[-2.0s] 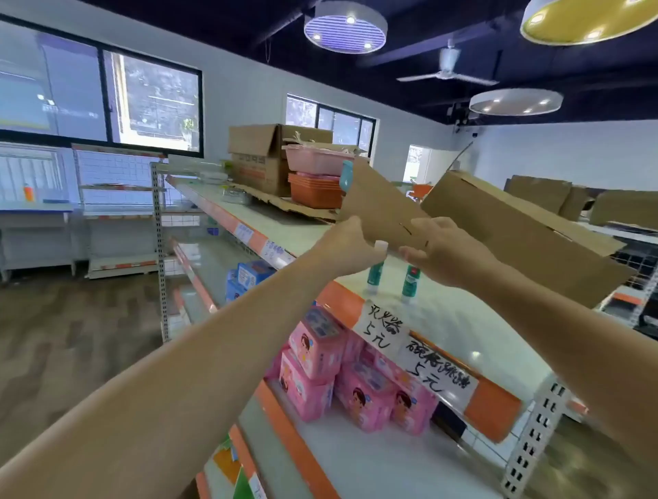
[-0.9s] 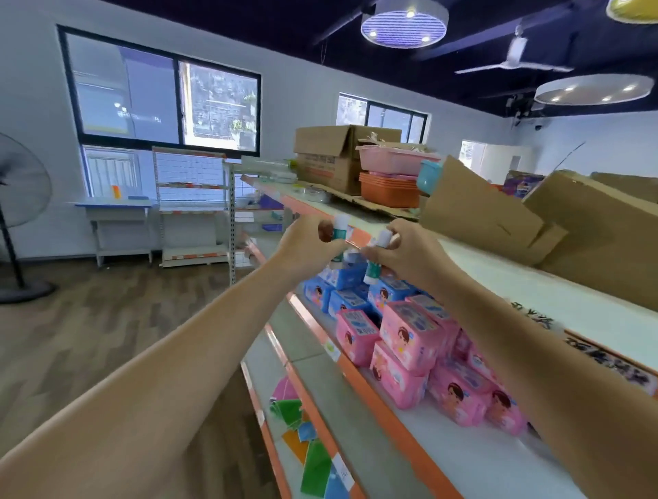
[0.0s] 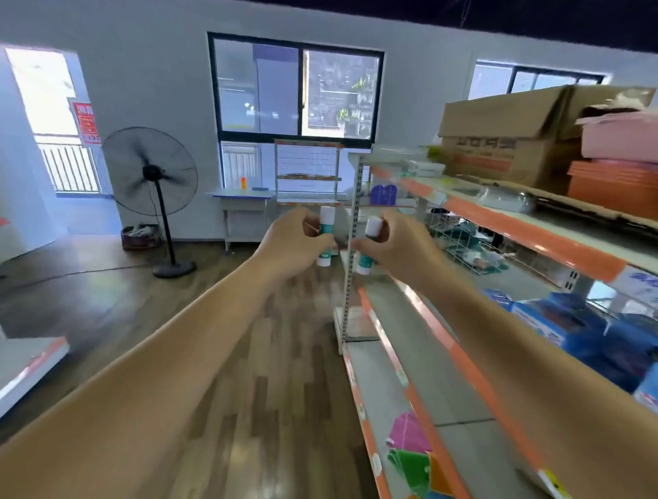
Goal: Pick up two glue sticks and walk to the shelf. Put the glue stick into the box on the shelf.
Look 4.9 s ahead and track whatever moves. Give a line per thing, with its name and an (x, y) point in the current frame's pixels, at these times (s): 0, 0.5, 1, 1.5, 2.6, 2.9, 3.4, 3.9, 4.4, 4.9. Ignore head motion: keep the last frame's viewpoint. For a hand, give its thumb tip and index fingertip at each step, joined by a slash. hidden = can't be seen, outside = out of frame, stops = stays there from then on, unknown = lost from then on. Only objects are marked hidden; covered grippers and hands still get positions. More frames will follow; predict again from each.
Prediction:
green and white glue stick: (326, 236) (284, 193) (276, 173) (294, 163) (330, 148) (354, 143) (381, 140) (390, 141) (399, 140) (409, 140)
green and white glue stick: (368, 245) (306, 199) (290, 176) (305, 162) (332, 147) (354, 142) (375, 143) (386, 143) (393, 141) (405, 142)
left hand: (333, 235)/(326, 224) (289, 192)/(284, 184) (278, 173)/(276, 168) (295, 162)/(294, 160) (331, 147)/(329, 146) (353, 142)/(355, 141) (380, 139)/(384, 139) (390, 140)/(393, 138) (399, 139)/(400, 138) (407, 140)/(411, 139)
right hand: (351, 240)/(372, 240) (297, 196)/(308, 196) (285, 174)/(291, 173) (302, 159)/(307, 158) (330, 145)/(334, 145) (351, 140)/(355, 140) (374, 141)/(374, 140) (386, 140)/(385, 140) (394, 139)/(394, 138) (406, 140)/(408, 137)

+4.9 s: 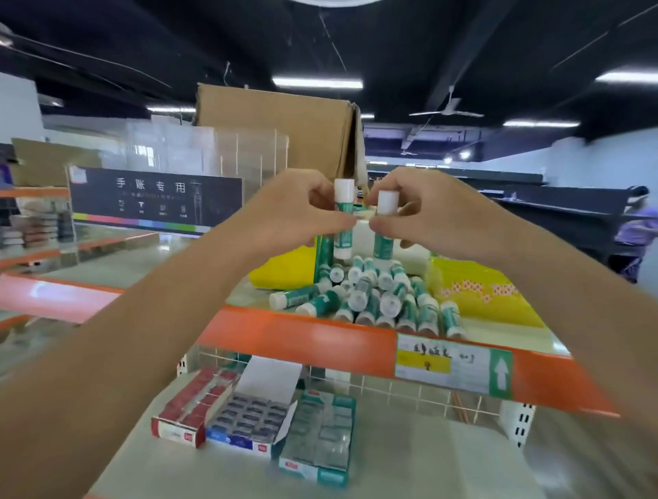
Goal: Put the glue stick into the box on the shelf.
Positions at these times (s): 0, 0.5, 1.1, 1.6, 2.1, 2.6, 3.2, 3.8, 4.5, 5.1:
green and white glue stick: (343, 218) (309, 227) (340, 286) (340, 290) (331, 290) stops
green and white glue stick: (385, 229) (354, 235) (392, 271) (388, 271) (368, 247) (354, 247) (345, 233) (279, 216) (272, 250) (269, 250)
yellow and green glue stick box: (293, 261) (293, 261) (293, 261) (293, 261) (293, 260) (289, 252) (265, 258) (265, 254) (259, 254) (259, 254)
left hand: (358, 218)/(344, 209) (329, 228)/(319, 198) (355, 270)/(350, 265) (355, 271)/(344, 270) (296, 279)/(302, 232) (263, 279)/(281, 236) (251, 181)/(261, 179) (244, 164)/(268, 156) (248, 163)/(271, 157) (242, 161)/(266, 155)
right hand: (367, 219)/(368, 201) (326, 219)/(331, 202) (363, 250)/(372, 251) (362, 250)/(370, 257) (342, 224)/(345, 215) (326, 226)/(330, 219) (317, 213)/(315, 195) (273, 211)/(270, 188) (261, 233)/(272, 218) (263, 231)/(266, 227)

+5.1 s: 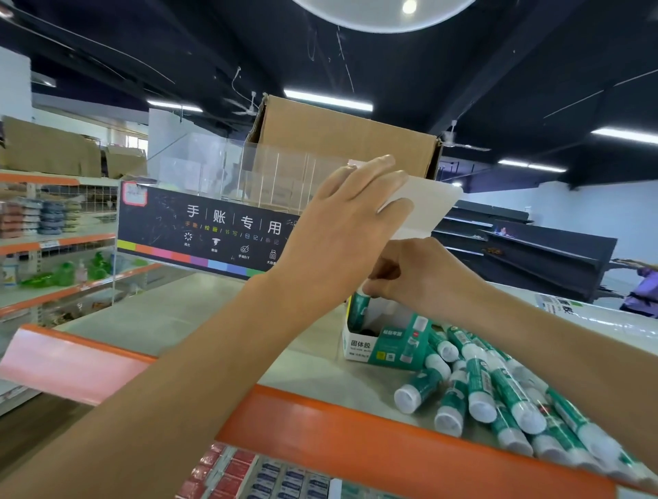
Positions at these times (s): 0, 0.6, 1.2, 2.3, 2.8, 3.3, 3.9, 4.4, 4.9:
green and white glue stick: (422, 385) (422, 385) (419, 388) (391, 278) (378, 304) stops
green and white glue stick: (453, 399) (453, 399) (453, 399) (453, 399) (453, 399) (453, 399) (453, 399) (453, 399) (411, 356)
left hand: (378, 210)/(393, 202) (376, 216)/(393, 205) (375, 224)/(399, 205) (384, 222)/(393, 213) (374, 228)/(392, 212) (374, 228)/(393, 214) (378, 226)/(394, 213) (368, 225)/(394, 212) (363, 226)/(396, 211)
right hand: (359, 287)/(369, 285) (369, 280)/(369, 287) (422, 384)/(408, 377) (397, 278)/(377, 274) (378, 301)/(382, 276) (376, 288)/(374, 280) (400, 277)/(370, 283) (407, 329)/(389, 334) (401, 382)/(382, 371)

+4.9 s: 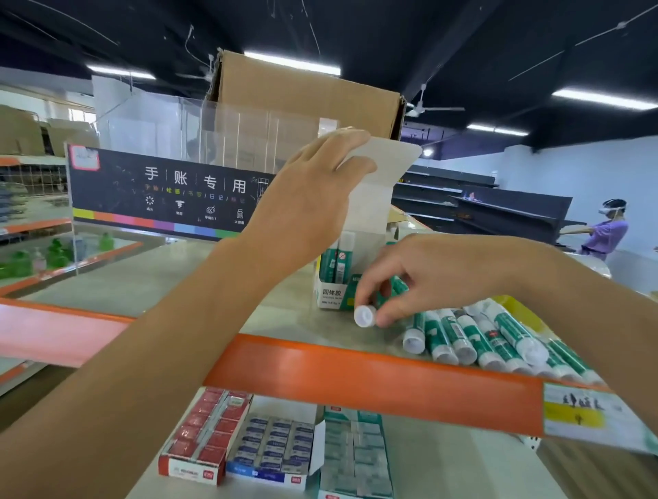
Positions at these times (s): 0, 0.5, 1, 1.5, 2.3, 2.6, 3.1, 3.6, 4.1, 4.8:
green and white glue stick: (414, 331) (414, 331) (414, 331) (414, 331) (414, 331) (414, 331) (414, 331) (416, 327) (405, 236) (374, 250)
green and white glue stick: (378, 301) (362, 211) (379, 234) (362, 258) stops
left hand: (327, 181)/(358, 164) (337, 181)/(360, 168) (336, 181)/(356, 171) (340, 180)/(357, 174) (332, 192)/(352, 177) (339, 183)/(355, 176) (335, 187)/(360, 170) (329, 191)/(359, 173) stops
right hand: (368, 321)/(351, 315) (364, 213)/(352, 210) (379, 229)/(359, 220) (365, 238)/(359, 224) (364, 242)/(367, 242) (366, 241)/(367, 244) (394, 274)/(405, 280) (391, 308)/(401, 295) (406, 207)/(401, 211) (378, 233)/(379, 224)

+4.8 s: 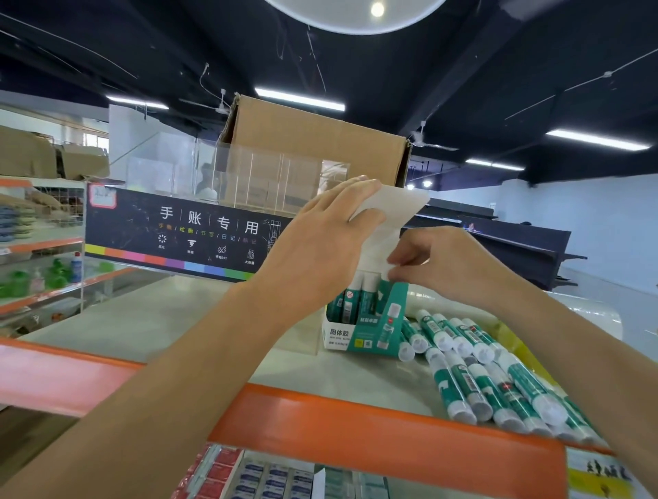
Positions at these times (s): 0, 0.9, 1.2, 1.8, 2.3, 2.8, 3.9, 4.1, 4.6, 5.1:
green and white glue stick: (449, 386) (449, 386) (449, 386) (450, 388) (431, 390) (433, 382) (352, 302) stops
right hand: (387, 274)/(387, 265) (424, 268)/(394, 267) (427, 322)/(416, 326) (428, 381)/(421, 359) (396, 383)/(408, 361) (394, 367)/(395, 353) (339, 278)/(350, 274) (337, 278)/(349, 276) (339, 277)/(344, 278) (365, 267)/(344, 274)

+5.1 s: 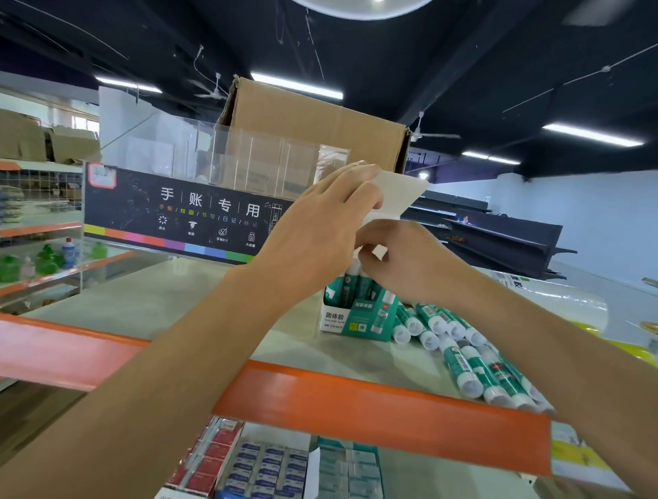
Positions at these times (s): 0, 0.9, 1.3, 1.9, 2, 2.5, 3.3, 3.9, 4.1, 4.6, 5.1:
yellow and green glue stick box: (358, 310) (370, 311) (371, 310) (367, 309) (366, 309) (362, 310) (360, 312) (363, 312) stops
green and white glue stick: (521, 369) (521, 369) (519, 368) (412, 261) (393, 258) (357, 281) (353, 289) (369, 287) stops
green and white glue stick: (460, 367) (460, 367) (460, 367) (460, 367) (460, 367) (460, 367) (460, 367) (460, 367) (460, 367) (457, 366) (445, 358)
left hand: (352, 215)/(366, 206) (352, 228)/(380, 215) (348, 231)/(378, 221) (345, 228)/(374, 220) (344, 224)/(371, 216) (349, 224)/(369, 214) (344, 224)/(369, 213) (348, 226)/(374, 219) (350, 227)/(377, 218) (353, 238)/(378, 226) (348, 239)/(375, 230)
right hand: (363, 251)/(342, 258) (482, 323)/(492, 330) (484, 344)/(495, 345) (414, 235)/(417, 223) (397, 233)/(405, 218) (355, 265)/(364, 249) (345, 264)/(361, 263) (399, 257)/(379, 243) (423, 280)/(415, 284) (423, 341)/(446, 330) (415, 322)/(426, 315)

